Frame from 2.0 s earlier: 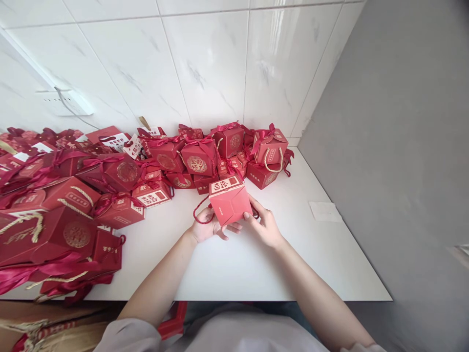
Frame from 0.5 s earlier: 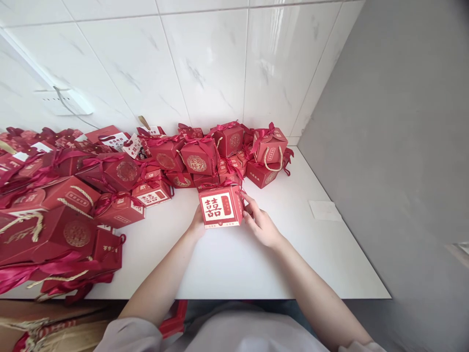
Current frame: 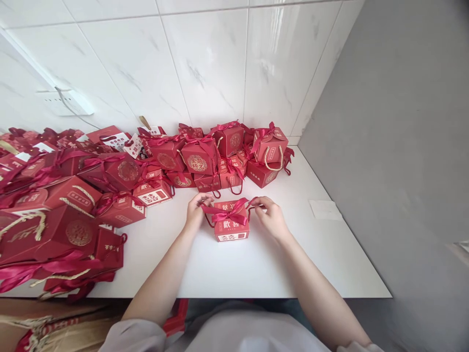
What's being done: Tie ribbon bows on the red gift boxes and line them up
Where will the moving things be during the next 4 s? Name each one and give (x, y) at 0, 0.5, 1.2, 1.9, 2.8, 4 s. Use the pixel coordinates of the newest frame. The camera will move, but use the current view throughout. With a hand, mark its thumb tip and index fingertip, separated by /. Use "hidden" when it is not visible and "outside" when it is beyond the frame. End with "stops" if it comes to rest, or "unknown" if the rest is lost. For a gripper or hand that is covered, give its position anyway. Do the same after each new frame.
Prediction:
red gift box with red cord handles and double-happiness label: (231, 220) (229, 211) (231, 210) (229, 214) (232, 209) hidden
left hand: (212, 200)/(211, 198) (198, 206)/(201, 195) (208, 199)/(207, 204) (209, 200)/(208, 206) (238, 225)/(231, 185) unknown
right hand: (256, 208)/(251, 206) (278, 195)/(274, 195) (223, 243)/(211, 236) (234, 238)/(228, 237) (265, 198)/(254, 196) (254, 213)/(255, 210)

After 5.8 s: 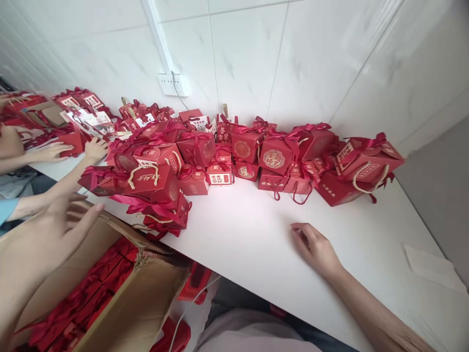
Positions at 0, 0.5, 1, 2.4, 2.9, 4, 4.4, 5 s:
red gift box with gold emblem and cream rope handles: (154, 182) (164, 171) (258, 215) (293, 218) (291, 216) (286, 214) stops
right hand: (297, 233)/(293, 228) (303, 234)/(296, 223) (303, 234)/(297, 222) (346, 223)/(345, 217) (333, 233)/(337, 213) (322, 229)/(329, 211) (322, 230)/(323, 216) (319, 232)/(318, 219)

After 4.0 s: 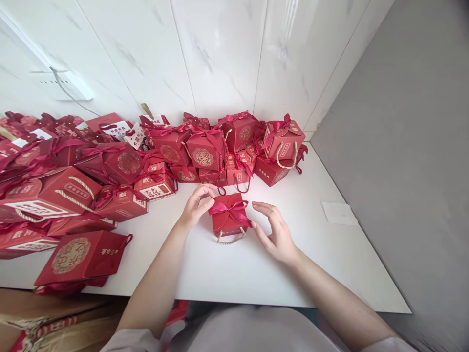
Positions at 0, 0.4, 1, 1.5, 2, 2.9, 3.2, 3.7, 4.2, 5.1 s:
red gift box with gold emblem and cream rope handles: (229, 216) (229, 215) (229, 216) (231, 216) (231, 217) (230, 218) (230, 219) (236, 223) stops
left hand: (214, 200)/(214, 199) (216, 206)/(215, 214) (209, 216)/(203, 223) (236, 234)/(233, 234) (222, 212)/(226, 210) (224, 209)/(226, 211) (230, 212)/(228, 211) (235, 221)/(234, 220) stops
right hand: (254, 224)/(253, 207) (254, 225)/(249, 213) (253, 228)/(247, 217) (243, 243)/(234, 236) (241, 254)/(229, 239) (236, 277)/(223, 260) (239, 268)/(229, 258) (257, 217)/(251, 217) (257, 219)/(255, 223) (250, 228)/(245, 215)

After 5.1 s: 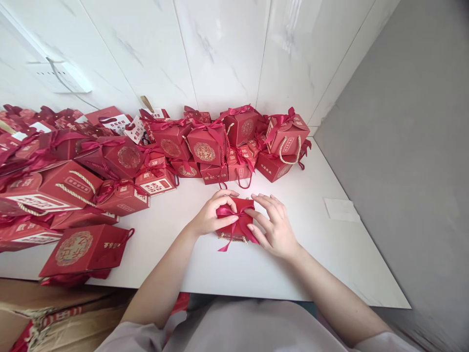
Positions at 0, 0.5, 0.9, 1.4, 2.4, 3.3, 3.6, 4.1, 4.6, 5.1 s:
left hand: (237, 218)/(235, 214) (236, 217)/(235, 212) (231, 229)/(221, 228) (229, 235)/(225, 247) (228, 243)/(225, 250) (241, 210)/(242, 210) (241, 209)/(241, 209) (241, 211)/(229, 210) (239, 207)/(234, 208) (240, 208)/(228, 214)
right hand: (251, 224)/(247, 211) (256, 219)/(251, 210) (257, 216)/(248, 208) (255, 212)/(261, 221) (265, 222)/(263, 214) (258, 218)/(249, 206) (260, 213)/(255, 211) (260, 213)/(259, 214) (261, 212)/(262, 220) (261, 210)/(265, 220)

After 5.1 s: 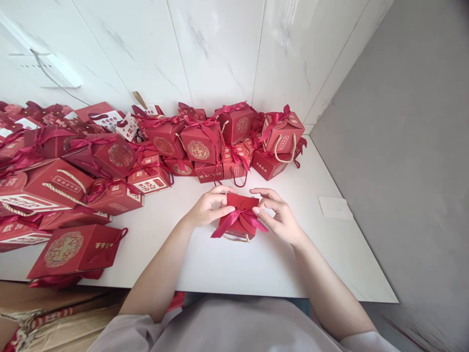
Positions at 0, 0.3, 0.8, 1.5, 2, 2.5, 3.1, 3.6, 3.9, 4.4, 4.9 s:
red gift box with gold emblem and cream rope handles: (239, 216) (238, 216) (236, 213) (236, 208) (238, 205) (239, 206) (239, 206) stops
left hand: (233, 208)/(221, 214) (233, 207)/(220, 213) (235, 210)/(224, 211) (233, 201)/(225, 210) (238, 203)/(232, 213) (237, 206)/(230, 216) (236, 204)/(231, 213) (236, 209)/(227, 220) (224, 218)/(218, 225) (230, 205)/(228, 198) (230, 204)/(221, 209)
right hand: (255, 209)/(258, 219) (254, 210)/(258, 219) (255, 210)/(248, 203) (249, 214)/(246, 190) (249, 212)/(246, 192) (252, 207)/(248, 191) (253, 207)/(248, 191) (256, 201)/(249, 193) (254, 204)/(246, 191) stops

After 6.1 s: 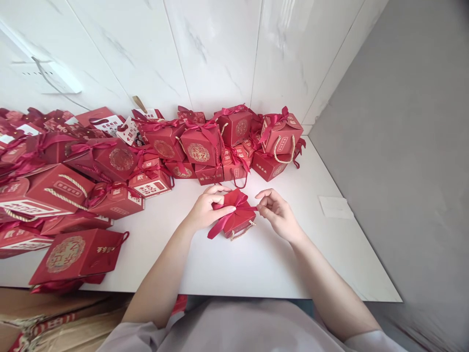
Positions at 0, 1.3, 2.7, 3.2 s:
red gift box with gold emblem and cream rope handles: (237, 214) (238, 216) (239, 222) (237, 224)
left hand: (234, 208)/(215, 212) (240, 217)/(225, 220) (233, 218)/(219, 228) (231, 218)/(210, 220)
right hand: (259, 206)/(257, 200) (256, 203)/(253, 209) (251, 213)/(257, 227) (251, 215)/(258, 229)

